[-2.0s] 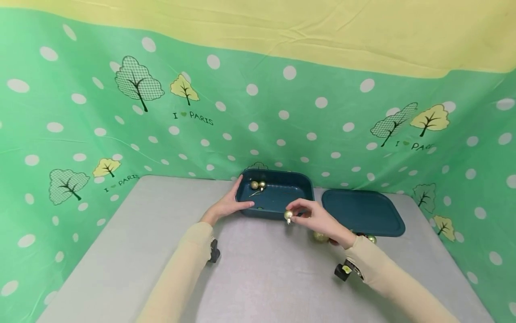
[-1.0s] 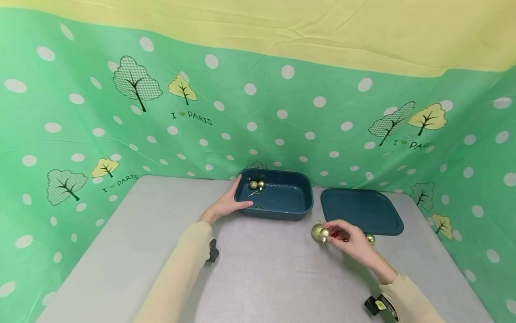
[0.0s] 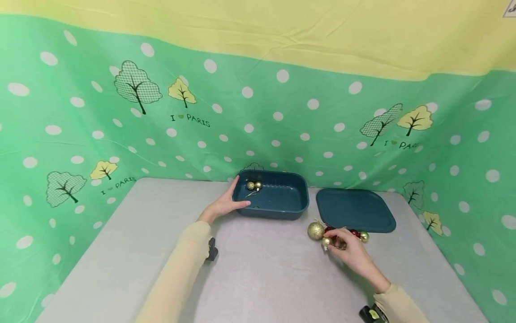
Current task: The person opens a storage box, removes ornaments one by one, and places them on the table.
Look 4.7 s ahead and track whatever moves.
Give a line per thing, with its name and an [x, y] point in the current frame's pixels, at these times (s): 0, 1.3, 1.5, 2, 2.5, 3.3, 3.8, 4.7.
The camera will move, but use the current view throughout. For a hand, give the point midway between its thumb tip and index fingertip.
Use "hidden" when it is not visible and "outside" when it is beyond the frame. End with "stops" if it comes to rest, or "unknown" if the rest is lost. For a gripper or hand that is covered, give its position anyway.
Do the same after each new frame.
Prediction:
right hand: [324, 244] [313, 226] [305, 223] [289, 212] [280, 201] [263, 191] [257, 187] [252, 188]

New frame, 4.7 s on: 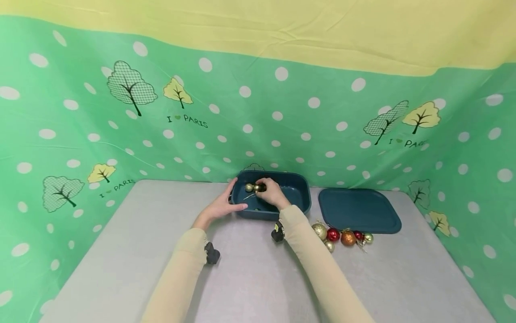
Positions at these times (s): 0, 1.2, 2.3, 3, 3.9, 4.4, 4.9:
small shiny gold ball ornament: [257, 188] [257, 187] [272, 193] [287, 203] [314, 218] [331, 229] [342, 237]
right hand: [253, 189] [252, 187] [269, 194] [284, 203] [312, 219] [330, 230] [342, 239]

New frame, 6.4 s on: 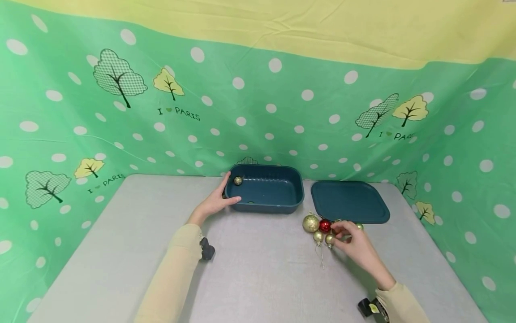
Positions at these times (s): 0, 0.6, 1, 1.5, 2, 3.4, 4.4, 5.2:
right hand: [331, 236] [313, 224] [293, 216] [278, 203] [266, 194] [242, 183] [235, 183] [234, 189]

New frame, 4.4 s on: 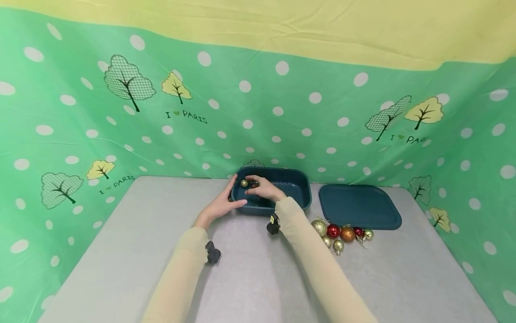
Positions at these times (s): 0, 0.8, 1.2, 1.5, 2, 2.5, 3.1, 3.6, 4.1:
small glittery gold ball ornament: [244, 183] [246, 190] [250, 184] [248, 183] [250, 180] [257, 187] [265, 199] [273, 207] [294, 220]
right hand: [242, 185] [241, 191] [245, 185] [244, 182] [246, 180] [252, 188] [261, 199] [270, 207] [291, 221]

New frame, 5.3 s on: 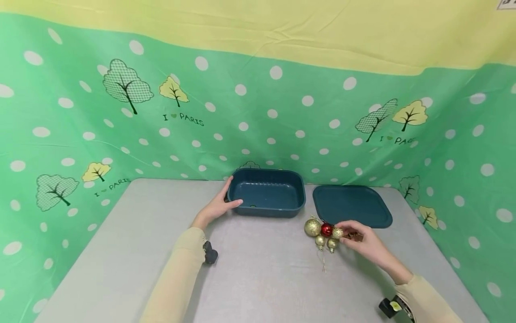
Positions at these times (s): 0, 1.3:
small glittery gold ball ornament: [338, 233] [343, 248]
right hand: [336, 235] [341, 250]

